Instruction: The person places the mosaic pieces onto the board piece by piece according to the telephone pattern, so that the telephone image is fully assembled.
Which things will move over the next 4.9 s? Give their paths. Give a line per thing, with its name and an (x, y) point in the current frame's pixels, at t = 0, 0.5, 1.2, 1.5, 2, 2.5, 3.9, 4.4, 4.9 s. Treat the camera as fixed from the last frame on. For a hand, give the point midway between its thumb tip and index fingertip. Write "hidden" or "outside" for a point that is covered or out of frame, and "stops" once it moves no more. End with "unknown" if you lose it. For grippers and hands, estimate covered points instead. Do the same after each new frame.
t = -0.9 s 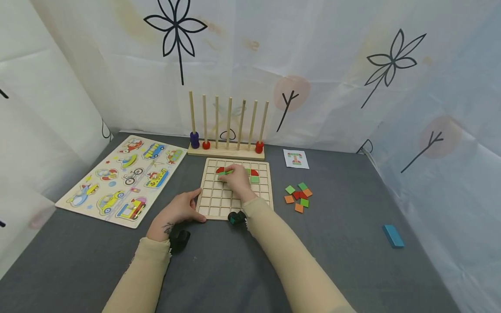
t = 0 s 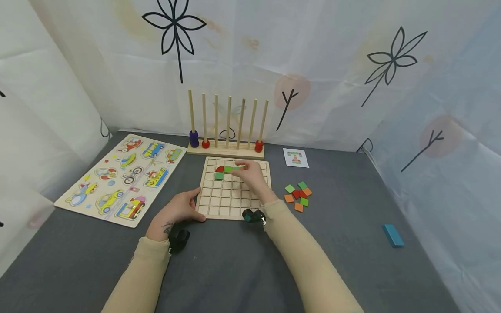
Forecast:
orange square tile: (307, 191) (307, 191) (307, 191) (307, 191) (308, 192) (310, 196) (241, 173) (237, 176) (236, 177)
right hand: (232, 167) (290, 170) (310, 185) (311, 191) (311, 193) (313, 197) (239, 173) stops

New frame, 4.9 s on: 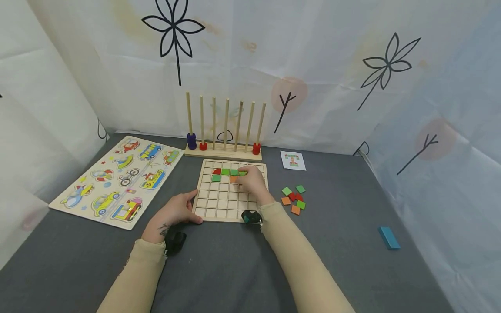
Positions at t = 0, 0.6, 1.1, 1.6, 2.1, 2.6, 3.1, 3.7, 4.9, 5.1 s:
orange square tile: (295, 210) (295, 210) (295, 210) (296, 211) (296, 185) (262, 170) (234, 182) (235, 185) stops
right hand: (235, 175) (278, 178) (294, 210) (296, 213) (293, 187) (260, 172) (234, 182) (232, 186) (285, 192) (286, 198)

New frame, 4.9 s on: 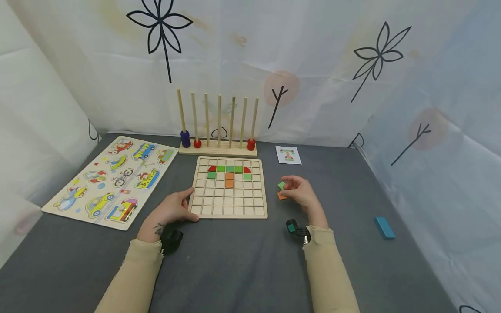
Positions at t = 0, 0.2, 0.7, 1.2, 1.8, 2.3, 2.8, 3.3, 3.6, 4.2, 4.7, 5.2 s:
orange square tile: (282, 197) (281, 196) (281, 197) (273, 180) (235, 183) (229, 188) stops
red quarter-circle tile: (294, 192) (294, 192) (294, 192) (294, 192) (294, 192) (294, 192) (294, 192) (294, 192) (294, 192) (294, 192) (295, 191) (277, 178)
right hand: (280, 187) (282, 193) (283, 198) (273, 185) (235, 184) (228, 190) (228, 192) (231, 188) (249, 181) (292, 185) (295, 193) (278, 176)

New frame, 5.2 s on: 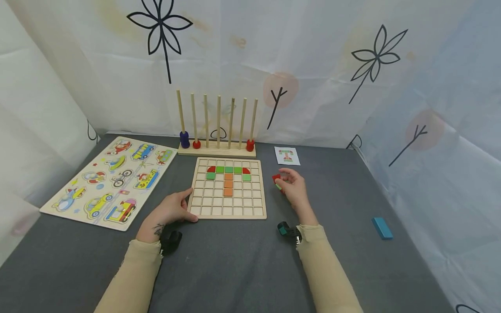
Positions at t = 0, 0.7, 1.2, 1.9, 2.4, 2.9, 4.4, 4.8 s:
red quarter-circle tile: (276, 178) (239, 185) (236, 192) stops
red quarter-circle tile: (286, 191) (286, 191) (286, 191) (286, 191) (286, 190) (285, 190) (217, 191) (218, 194)
right hand: (277, 176) (237, 183) (236, 192) (246, 184) (282, 184) (284, 192) (215, 190) (215, 192)

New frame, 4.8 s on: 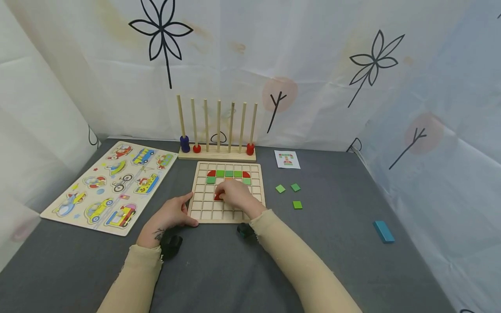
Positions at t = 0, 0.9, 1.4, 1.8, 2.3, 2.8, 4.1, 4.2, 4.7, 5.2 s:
green square tile: (297, 204) (297, 204) (297, 204) (297, 204) (298, 205) (292, 195) (239, 203) stops
right hand: (215, 196) (239, 183) (284, 187) (298, 197) (299, 206) (292, 199) (238, 204) (238, 204) (244, 199) (290, 180)

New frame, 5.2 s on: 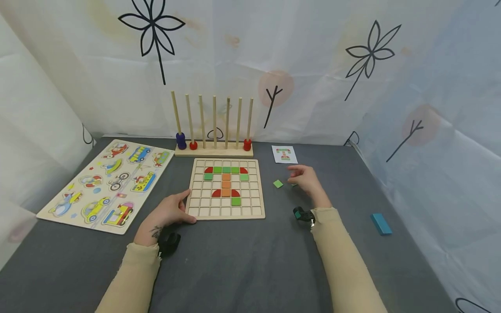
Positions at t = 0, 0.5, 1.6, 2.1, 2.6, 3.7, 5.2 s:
green square tile: (293, 182) (292, 182) (263, 168) (238, 175) (226, 196) (226, 201) (226, 201)
green square tile: (278, 183) (278, 183) (278, 183) (278, 183) (278, 183) (277, 184) (254, 171)
right hand: (287, 176) (294, 183) (262, 171) (239, 177) (224, 196) (272, 178) (252, 172)

